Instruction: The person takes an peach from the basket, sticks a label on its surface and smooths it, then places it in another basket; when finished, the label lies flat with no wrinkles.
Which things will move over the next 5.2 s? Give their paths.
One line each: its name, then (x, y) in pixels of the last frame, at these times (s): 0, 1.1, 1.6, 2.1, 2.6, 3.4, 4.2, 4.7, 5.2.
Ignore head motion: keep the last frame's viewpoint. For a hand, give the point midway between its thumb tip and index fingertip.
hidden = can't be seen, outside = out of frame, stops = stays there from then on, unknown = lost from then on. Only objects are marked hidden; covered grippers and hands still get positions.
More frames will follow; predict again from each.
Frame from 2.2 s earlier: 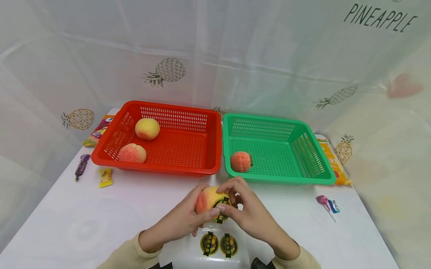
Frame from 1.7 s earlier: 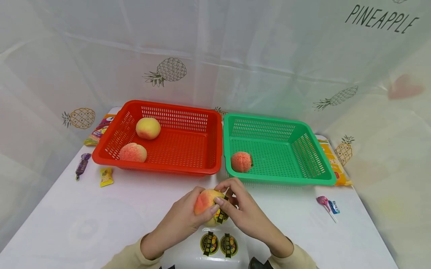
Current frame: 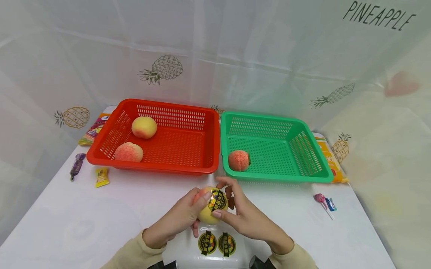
yellow peach with red blush: (211, 205) (215, 198) (234, 141) (246, 128) (242, 141) (240, 143) stops
round black and yellow label: (217, 201) (215, 192) (244, 138) (248, 139) (250, 140) hidden hidden hidden hidden
left hand: (210, 200) (213, 189) (238, 143) (248, 128) (245, 142) (246, 136) (111, 152) (104, 154) (102, 156)
right hand: (216, 198) (294, 159) (314, 160) (313, 163) (314, 164) (314, 164) (312, 163) (218, 124) (152, 118)

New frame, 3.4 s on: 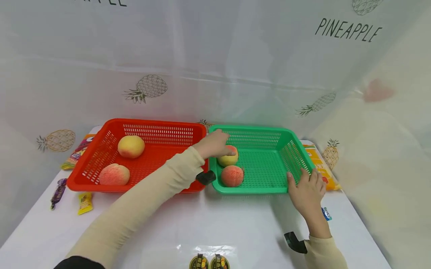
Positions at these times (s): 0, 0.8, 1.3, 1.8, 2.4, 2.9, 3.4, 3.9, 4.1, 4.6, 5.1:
yellow peach with red tip: (131, 146) (131, 146) (131, 146) (131, 146) (126, 150) (130, 138) (178, 151) (206, 216) (199, 222) (186, 224) (186, 225)
left hand: (232, 148) (93, 174) (85, 176) (84, 179) (85, 178) (84, 179) (85, 177) (86, 177) (86, 177) (86, 177) (75, 180)
right hand: (301, 172) (300, 172) (203, 138) (137, 135) (127, 144) (130, 137) (184, 154) (205, 221) (198, 228) (183, 223) (183, 225)

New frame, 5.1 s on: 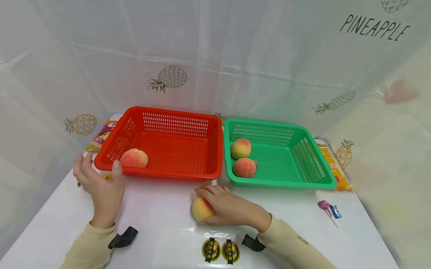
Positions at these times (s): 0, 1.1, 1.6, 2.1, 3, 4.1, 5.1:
yellow peach with red tip: (205, 208) (211, 201) (211, 201) (211, 201) (211, 201) (211, 201) (213, 198)
glossy white sticker backing sheet: (201, 250) (205, 243) (208, 232) (208, 221) (195, 216) (201, 248) (208, 247)
round black and yellow label: (211, 250) (216, 247) (220, 232) (222, 223) (219, 216) (234, 212) (226, 206)
round black and yellow label: (230, 251) (234, 251) (242, 237) (241, 221) hidden (227, 248) (228, 247)
left hand: (103, 161) (174, 240) (176, 225) unknown
right hand: (199, 210) (216, 224) (225, 221) (223, 215) (216, 220) (242, 213) (234, 202)

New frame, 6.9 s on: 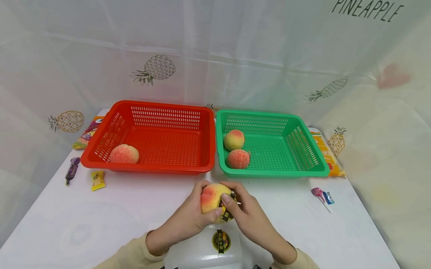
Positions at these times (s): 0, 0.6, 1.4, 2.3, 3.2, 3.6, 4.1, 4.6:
yellow peach with red tip: (216, 202) (217, 200) (217, 198) (219, 197) (248, 159) (269, 150) (264, 162) (264, 162)
round black and yellow label: (227, 207) (228, 202) (226, 195) (232, 195) (262, 159) hidden hidden hidden
left hand: (219, 200) (222, 195) (218, 190) (222, 191) (256, 153) (276, 148) (272, 162) (270, 161)
right hand: (221, 193) (230, 186) (218, 199) (233, 184) (323, 157) stops

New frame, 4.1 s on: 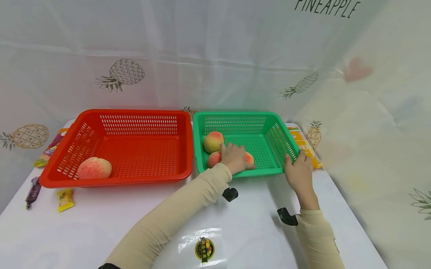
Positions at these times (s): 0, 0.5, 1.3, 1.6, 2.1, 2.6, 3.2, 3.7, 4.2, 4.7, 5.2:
speckled pink and cream peach: (94, 169) (94, 169) (94, 169) (94, 169) (94, 169) (89, 168) (93, 165) (120, 153) (182, 209) stops
glossy white sticker backing sheet: (187, 252) (187, 252) (187, 252) (187, 252) (187, 252) (187, 252) (187, 252) (187, 252) (187, 252) (187, 252) (176, 257)
left hand: (252, 161) (249, 161) (135, 203) (97, 191) (101, 188) (99, 187) (100, 187) (101, 188) (101, 190) (158, 232) (186, 248)
right hand: (300, 152) (301, 153) (301, 152) (279, 143) (153, 131) (77, 169) (83, 163) (113, 156) (183, 210) (187, 209) (193, 207)

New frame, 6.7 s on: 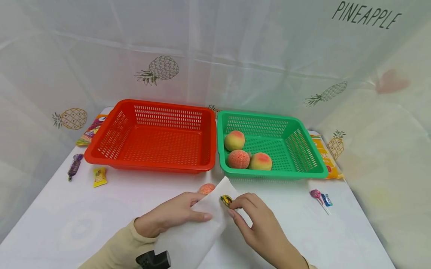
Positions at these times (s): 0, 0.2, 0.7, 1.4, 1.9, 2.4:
speckled pink and cream peach: (207, 191) (207, 191) (207, 191) (210, 197) (209, 198) (215, 198)
glossy white sticker backing sheet: (197, 230) (192, 236) (196, 244) (193, 246) stops
round black and yellow label: (227, 201) (231, 212) (229, 217) (228, 213) (231, 209) (231, 186)
left hand: (214, 216) (208, 227) (197, 236) (212, 203) (211, 205) (217, 193)
right hand: (231, 215) (240, 214) (239, 218) (236, 214) (238, 209) (240, 189)

